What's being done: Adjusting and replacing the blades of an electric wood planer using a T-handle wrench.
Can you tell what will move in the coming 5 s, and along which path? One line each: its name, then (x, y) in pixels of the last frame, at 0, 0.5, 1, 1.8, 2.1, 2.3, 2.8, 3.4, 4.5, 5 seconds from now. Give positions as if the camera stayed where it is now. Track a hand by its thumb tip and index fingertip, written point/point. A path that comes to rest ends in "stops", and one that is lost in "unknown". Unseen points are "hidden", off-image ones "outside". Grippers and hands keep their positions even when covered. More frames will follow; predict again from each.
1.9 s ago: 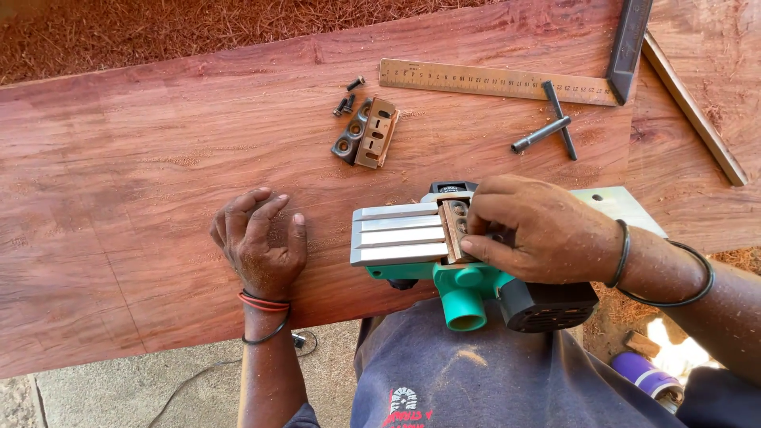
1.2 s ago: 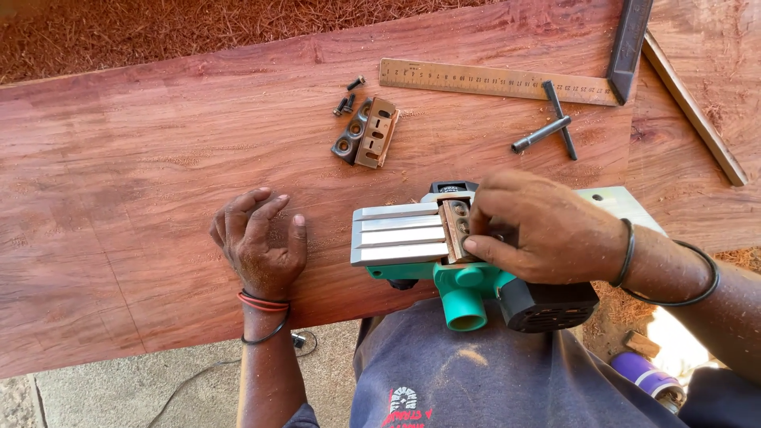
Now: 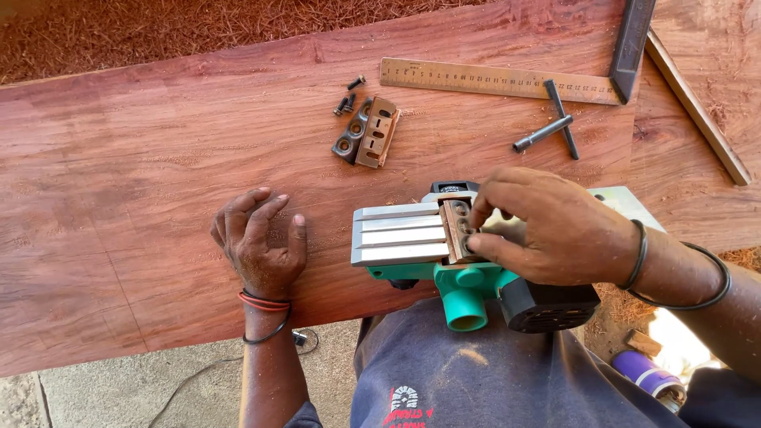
short dark blade bolt: (470, 244) (471, 244) (471, 246) (471, 247) (473, 248) (470, 246) (472, 246) hidden (475, 245) (491, 138)
right hand: (481, 245)/(480, 232) (488, 249)/(475, 231) (490, 252)/(480, 238) (483, 255)/(481, 235) (486, 257)/(473, 238) (479, 253)/(482, 237) (481, 254)/(481, 240) (489, 251)/(477, 250) (478, 243)/(483, 231) (504, 134)/(503, 128)

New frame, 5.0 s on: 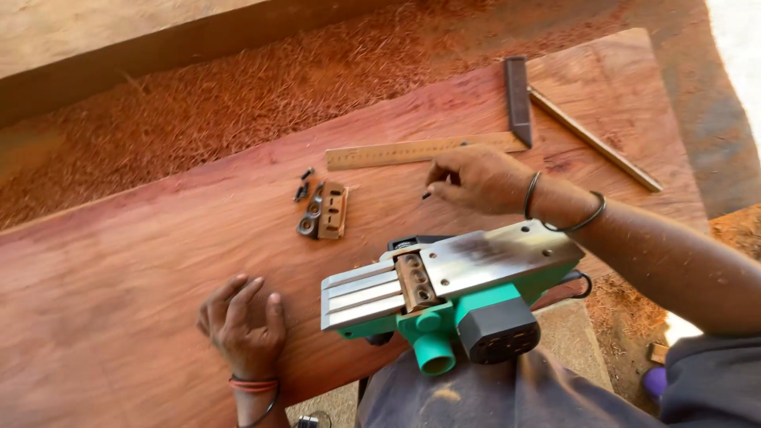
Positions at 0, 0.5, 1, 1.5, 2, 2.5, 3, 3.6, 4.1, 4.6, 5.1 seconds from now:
metal T-handle socket wrench: (475, 177) (475, 177) (475, 177) (475, 177) (475, 177) (478, 177) (468, 218) (432, 257) (434, 255) (429, 261) (435, 258)
short dark blade bolt: (426, 195) (407, 193) stops
left hand: (272, 292)/(258, 280) (271, 296)/(255, 285) (268, 297)/(254, 286) (266, 298)/(251, 286) (265, 299)/(250, 288) (345, 351)/(325, 331) (421, 341)/(424, 306) (415, 336)/(426, 307) (428, 344)/(428, 308) (421, 335)/(427, 308) (421, 336)/(428, 309)
right hand: (436, 190)/(435, 184) (417, 197)/(415, 189) (418, 285)/(429, 274) (418, 280)/(425, 281) (419, 283)/(417, 284) (485, 194)/(495, 176) (481, 216)/(469, 198) (433, 256)/(444, 260) (456, 284)/(422, 255) (451, 257)/(434, 240) (454, 271)/(441, 250)

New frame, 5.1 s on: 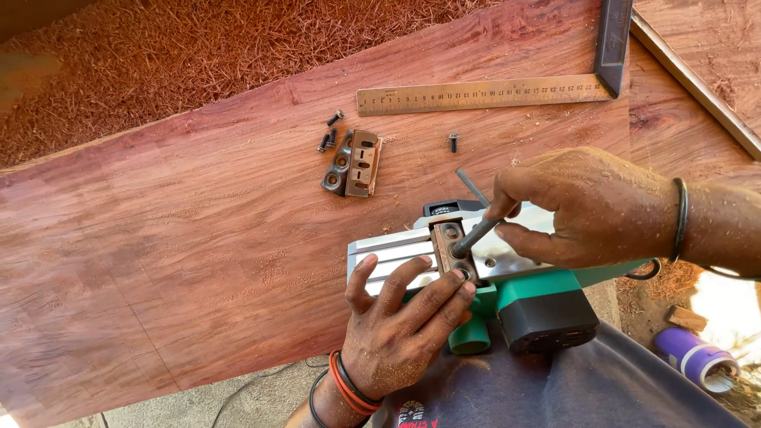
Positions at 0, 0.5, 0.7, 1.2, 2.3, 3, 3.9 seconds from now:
metal T-handle socket wrench: (483, 224) (486, 224) (479, 236) (478, 226) (484, 219) (478, 198) (469, 207)
right hand: (506, 242)/(493, 216) (503, 242)/(499, 219) (507, 237)/(498, 222) (515, 247)/(477, 229) (505, 230)/(477, 192) (487, 209)/(477, 181) (509, 205)/(478, 195)

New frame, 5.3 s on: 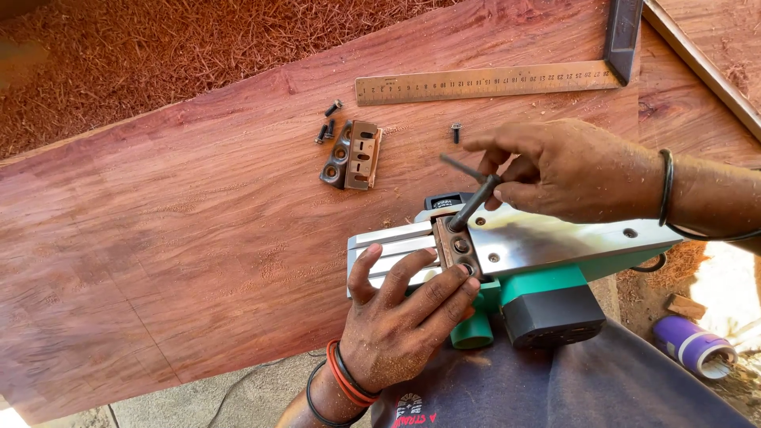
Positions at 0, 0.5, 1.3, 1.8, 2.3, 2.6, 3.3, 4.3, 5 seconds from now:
metal T-handle socket wrench: (480, 193) (474, 194) (500, 191) (488, 210) (486, 215) (485, 212) (529, 137) stops
left hand: (467, 310)/(471, 284) (467, 311)/(471, 282) (456, 310)/(475, 283) (456, 310)/(476, 283) (458, 310)/(475, 284) (475, 323)/(475, 283) (460, 307)/(475, 286) (460, 311)/(473, 287) (461, 314)/(474, 289)
right hand: (498, 194)/(468, 146) (514, 207)/(483, 203) (518, 193)/(500, 180) (500, 214)/(487, 203) (509, 223)/(499, 214) (522, 230)/(503, 218) (541, 141)/(556, 122) (461, 254)/(471, 234) (472, 253)/(461, 244)

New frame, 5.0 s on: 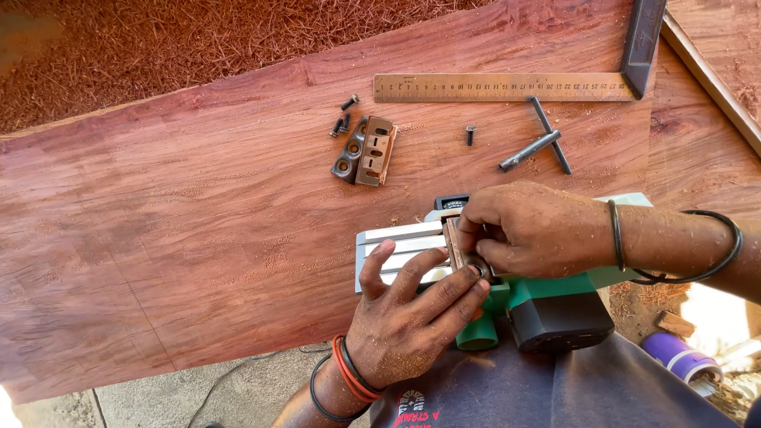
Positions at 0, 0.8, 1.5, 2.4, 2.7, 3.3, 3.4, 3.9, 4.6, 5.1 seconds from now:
left hand: (468, 312)/(482, 288) (463, 311)/(481, 286) (467, 317)/(470, 294) (446, 320)/(454, 291) (448, 318)/(456, 292) (451, 320)/(460, 294) (450, 320)/(458, 294) (448, 321)/(457, 295) (476, 319)/(485, 295) (465, 317)/(484, 295)
right hand: (480, 253)/(469, 244) (483, 243)/(479, 237) (461, 266)/(465, 250) (468, 266)/(466, 253) (470, 257)/(472, 249) (481, 279)/(468, 277) (476, 281)/(466, 271) (473, 269)/(474, 265) (481, 261)/(475, 259) (480, 254)/(478, 242)

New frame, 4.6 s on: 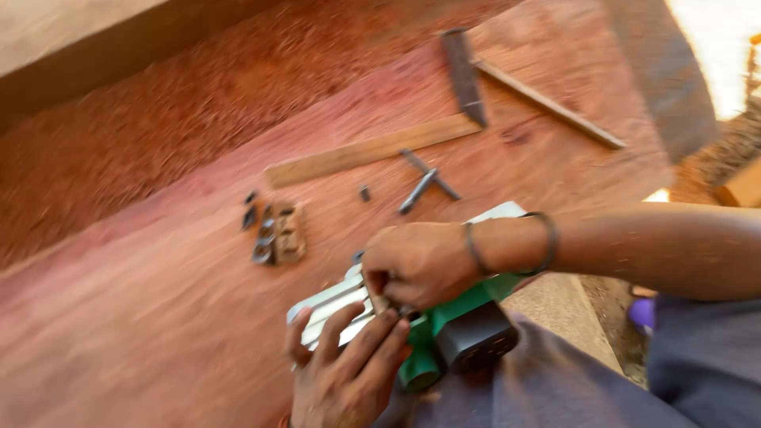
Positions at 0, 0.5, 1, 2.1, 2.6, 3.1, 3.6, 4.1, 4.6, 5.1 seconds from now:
left hand: (401, 344)/(400, 321) (388, 346)/(397, 320) (399, 351)/(395, 321) (382, 282)/(375, 277) (384, 283)/(375, 281) (388, 282)/(379, 279) (386, 283)/(374, 277) stops
right hand: (390, 292)/(385, 291) (390, 286)/(387, 277) (397, 281)/(382, 277) (497, 198)/(501, 193) (481, 202)/(490, 195) (479, 197)/(488, 194) (478, 205)/(486, 196) (485, 217)/(493, 210) (487, 223)/(496, 216) (487, 225)/(497, 219)

